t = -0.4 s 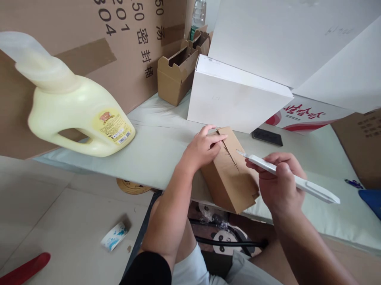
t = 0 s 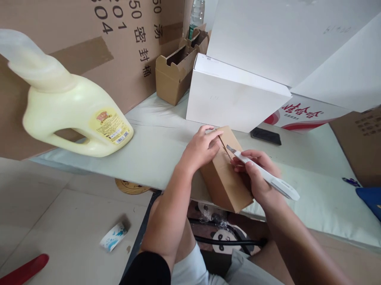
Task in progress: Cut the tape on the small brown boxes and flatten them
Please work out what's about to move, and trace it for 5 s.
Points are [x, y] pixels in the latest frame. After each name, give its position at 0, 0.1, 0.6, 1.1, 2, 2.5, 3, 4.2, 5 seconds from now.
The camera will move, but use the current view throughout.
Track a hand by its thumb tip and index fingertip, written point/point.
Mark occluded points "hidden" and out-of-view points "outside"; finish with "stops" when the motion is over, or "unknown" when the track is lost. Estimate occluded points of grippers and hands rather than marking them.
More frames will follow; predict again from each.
white utility knife: [264, 173] [263, 174] [267, 171] [270, 169] [270, 169] [270, 169] [270, 169] [272, 170] [279, 173]
left hand: [217, 141]/[223, 134] [217, 141]/[221, 131] [217, 141]/[218, 129] stops
right hand: [244, 161]/[240, 157] [242, 161]/[238, 158] [239, 161]/[238, 161] [243, 159]/[238, 156] [243, 157]/[238, 157] [243, 157]/[239, 157] [243, 158]/[239, 158] [245, 159]/[241, 159] [247, 160]/[246, 163]

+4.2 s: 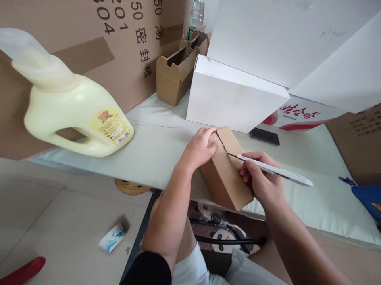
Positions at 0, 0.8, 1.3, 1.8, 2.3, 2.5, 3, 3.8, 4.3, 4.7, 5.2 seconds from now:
small brown cardboard box: [226, 169] [226, 169] [229, 169] [231, 171] [231, 172] [229, 171] [231, 171] [234, 175] stops
white utility knife: [271, 169] [279, 171] [273, 181] [271, 185] [267, 176] stops
left hand: [216, 141]/[217, 129] [216, 141]/[217, 129] [212, 143]/[220, 134] [220, 140]/[221, 136] [216, 141]/[216, 138] [215, 134]/[214, 139] [211, 137]/[206, 140] [209, 150]/[209, 137] [214, 157]/[197, 140] [208, 154]/[199, 140] [209, 152]/[200, 140]

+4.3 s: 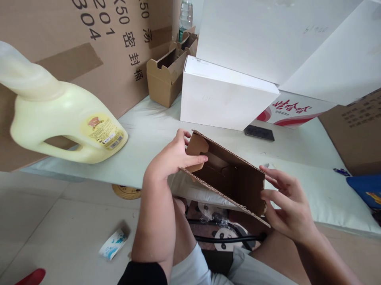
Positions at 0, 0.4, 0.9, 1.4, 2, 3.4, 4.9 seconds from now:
small brown cardboard box: [226, 174] [226, 174] [227, 175] [229, 168] [227, 169] [232, 136] [230, 156]
left hand: [207, 157]/[190, 141] [201, 154]/[192, 141] [202, 152]/[194, 141] [205, 142]/[198, 143] [204, 153]/[197, 132] [184, 126]/[180, 123] [206, 138]/[205, 133]
right hand: [267, 196]/[258, 200] [266, 195]/[259, 200] [265, 194]/[260, 197] [263, 186]/[257, 189] [265, 189]/[260, 193] [263, 175]/[260, 170] [293, 172]/[268, 162]

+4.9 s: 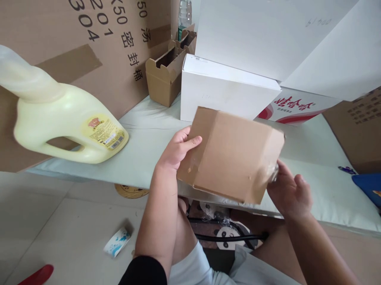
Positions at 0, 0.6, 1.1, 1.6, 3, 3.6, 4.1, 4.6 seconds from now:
small brown cardboard box: [230, 155] [225, 144] [218, 143] [234, 155] [236, 151] [300, 125] [369, 147] outside
left hand: [205, 137]/[204, 132] [196, 130]/[194, 128] [193, 128]/[191, 127] [213, 138]/[202, 140] [212, 132]/[201, 128] [268, 147]/[253, 136] [317, 149]/[305, 146] [333, 139]/[328, 139]
right hand: [295, 171]/[270, 160] [242, 183]/[243, 181] [249, 172]/[251, 175] [260, 172]/[260, 172] [271, 171]/[260, 161] [320, 167]/[305, 158] [368, 183]/[353, 180] [362, 180]/[352, 178]

